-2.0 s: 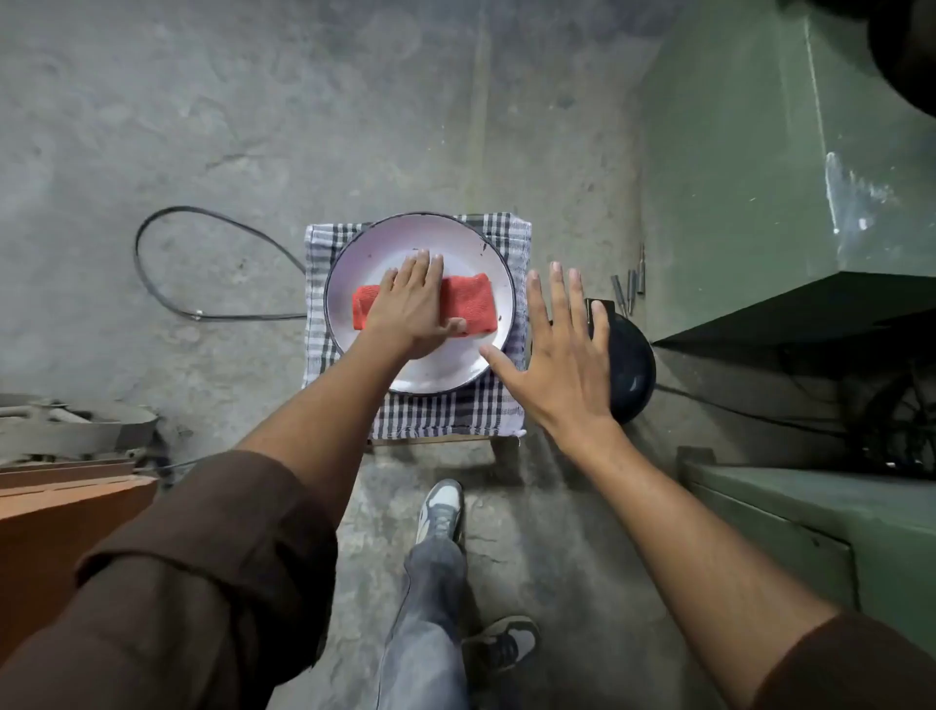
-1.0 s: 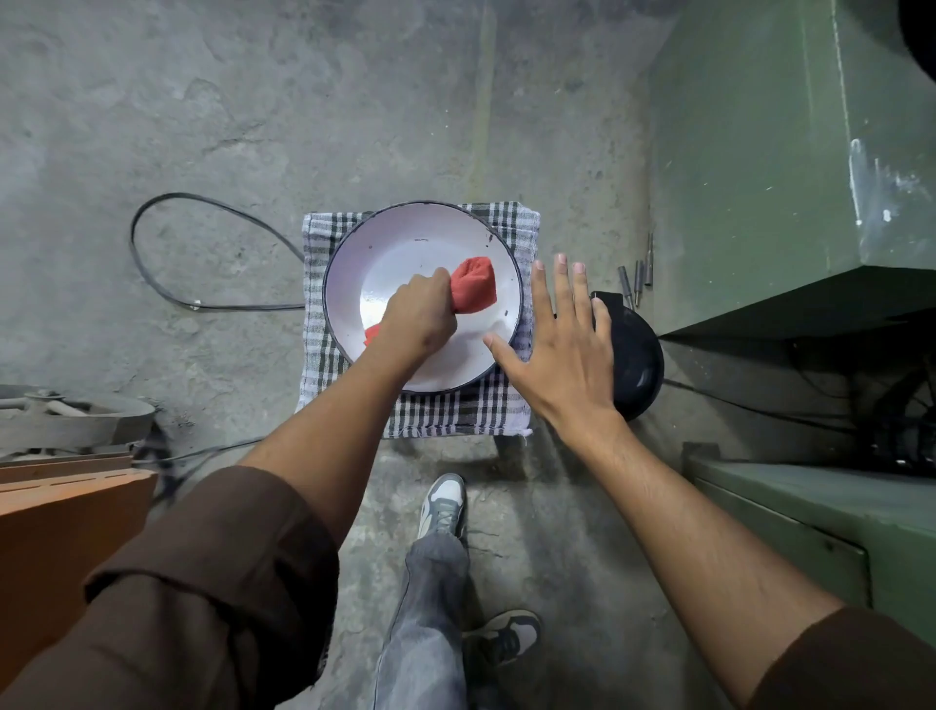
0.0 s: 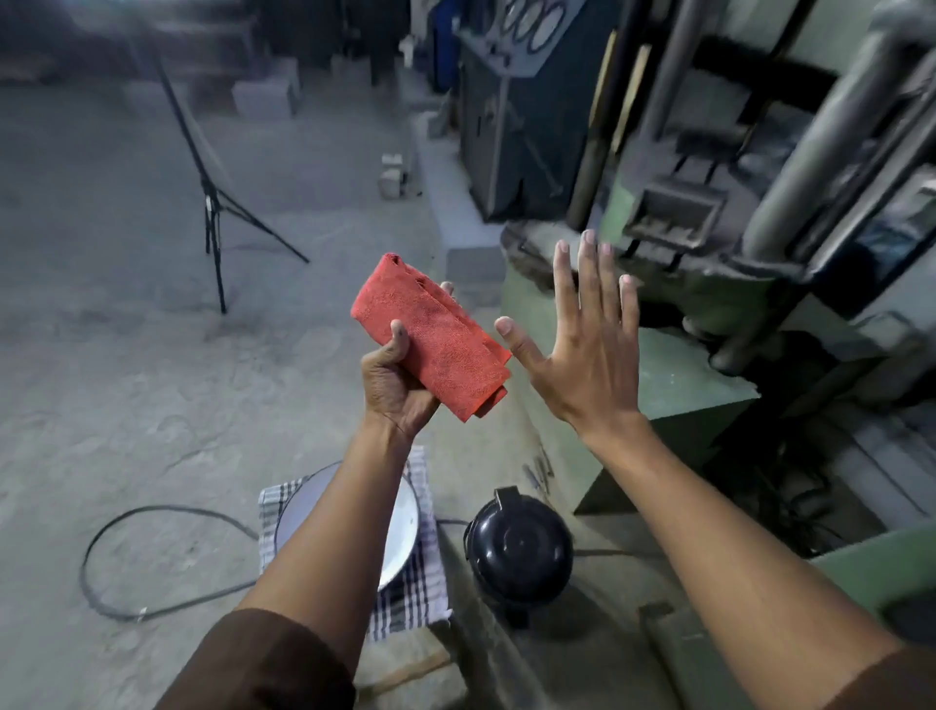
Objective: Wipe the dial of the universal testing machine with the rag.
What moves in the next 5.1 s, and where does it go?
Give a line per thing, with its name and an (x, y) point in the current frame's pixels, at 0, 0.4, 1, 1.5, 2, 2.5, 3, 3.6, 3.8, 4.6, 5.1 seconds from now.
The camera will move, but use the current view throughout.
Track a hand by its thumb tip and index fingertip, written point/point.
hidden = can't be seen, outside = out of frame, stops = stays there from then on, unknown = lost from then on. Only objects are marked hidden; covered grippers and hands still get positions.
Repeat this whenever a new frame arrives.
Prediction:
red rag: (431, 335) (749, 210) hidden hidden hidden hidden hidden hidden hidden hidden outside
left hand: (422, 313)/(449, 298) (814, 148)/(762, 150) unknown
right hand: (507, 317)/(573, 243) outside unknown

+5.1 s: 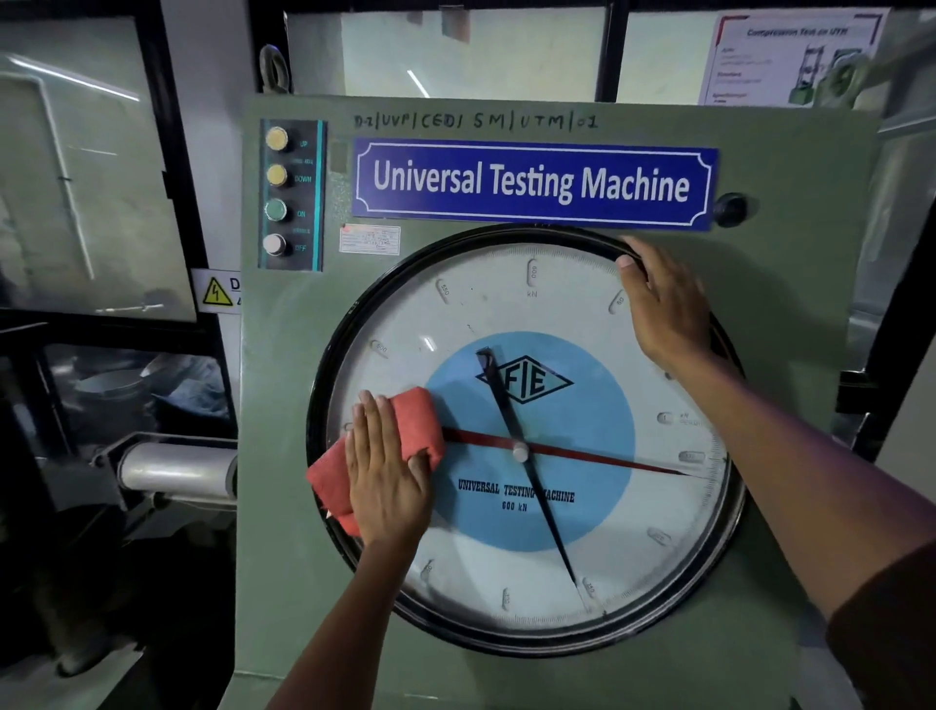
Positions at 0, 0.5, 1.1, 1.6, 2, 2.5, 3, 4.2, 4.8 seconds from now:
red rag: (376, 455) (506, 335) (408, 408) (462, 342) (428, 323) (432, 327) (539, 359) (481, 307) (473, 335)
left hand: (413, 436)/(379, 399) (553, 336)/(528, 282) (446, 394)/(407, 353) (512, 339)/(479, 293) (477, 307)/(439, 265) (478, 314)/(439, 270) (580, 368)/(565, 304) (523, 319)/(508, 258) (518, 351)/(500, 291)

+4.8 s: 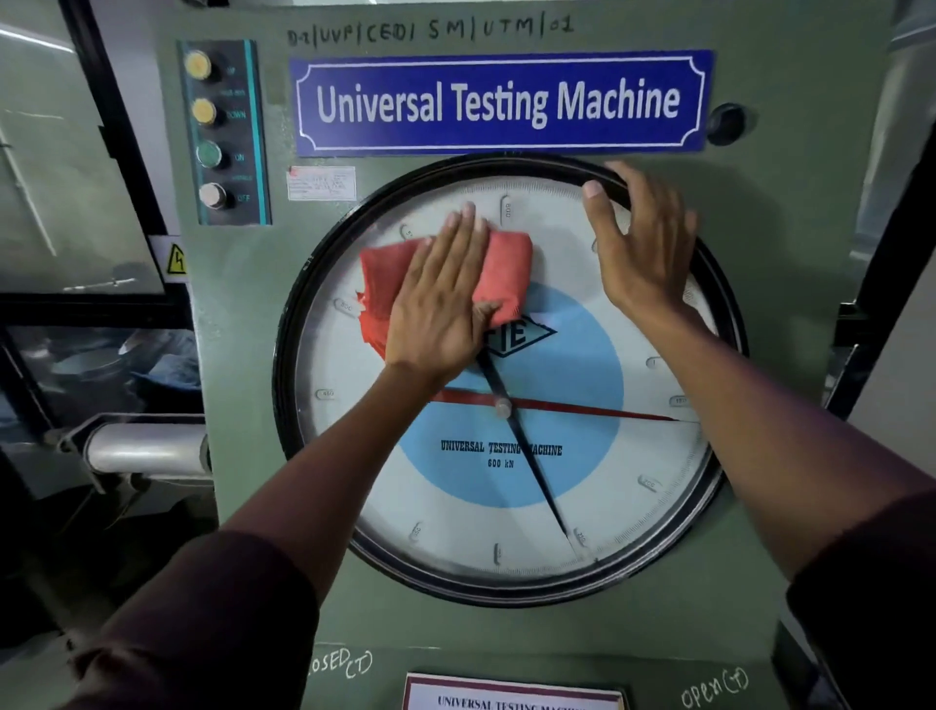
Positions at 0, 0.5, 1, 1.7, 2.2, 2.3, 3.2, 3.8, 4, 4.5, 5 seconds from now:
red rag: (443, 285) (444, 264) (361, 196) (403, 180) (657, 212) (684, 252) (363, 215) (305, 268) (324, 293) (408, 294) (379, 369)
left hand: (494, 301)/(471, 234) (495, 268)/(473, 200) (415, 196)/(384, 127) (431, 134)/(418, 172) (730, 275)/(687, 236) (745, 321)/(715, 270) (401, 193)/(367, 208) (361, 281)/(306, 238) (380, 303)/(331, 255) (442, 314)/(425, 261) (416, 378)/(399, 328)
right hand: (597, 187)/(608, 170) (595, 189)/(611, 169) (603, 194)/(613, 166) (713, 178)/(704, 168) (779, 174)/(770, 164) (808, 182)/(794, 173) (650, 175)/(646, 170) (611, 186)/(618, 170) (602, 194)/(616, 173) (594, 197)/(620, 171) (585, 193)/(622, 172)

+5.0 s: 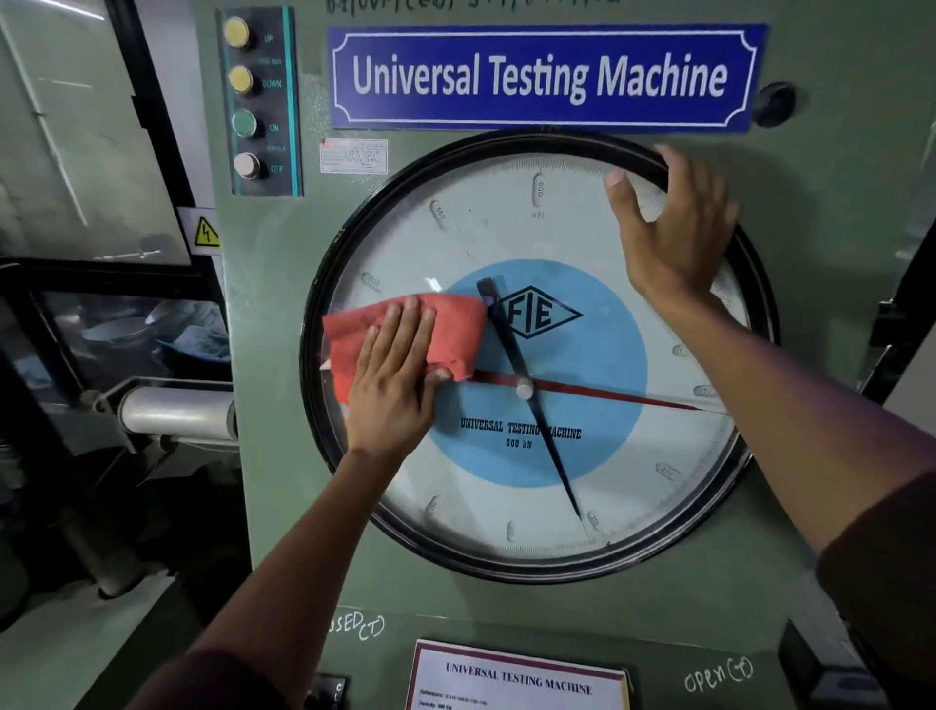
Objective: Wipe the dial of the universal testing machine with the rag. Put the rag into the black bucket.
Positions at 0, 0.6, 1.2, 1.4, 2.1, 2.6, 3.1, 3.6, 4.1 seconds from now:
red rag: (404, 344) (461, 232) (399, 242) (316, 248) outside hidden outside outside outside
left hand: (440, 355)/(425, 305) (510, 278)/(481, 196) (386, 250)/(405, 194) (301, 264)/(318, 195) outside unknown
right hand: (623, 173)/(661, 152) (622, 184)/(664, 149) (539, 217)/(602, 145) (435, 249)/(486, 164) outside outside outside outside outside

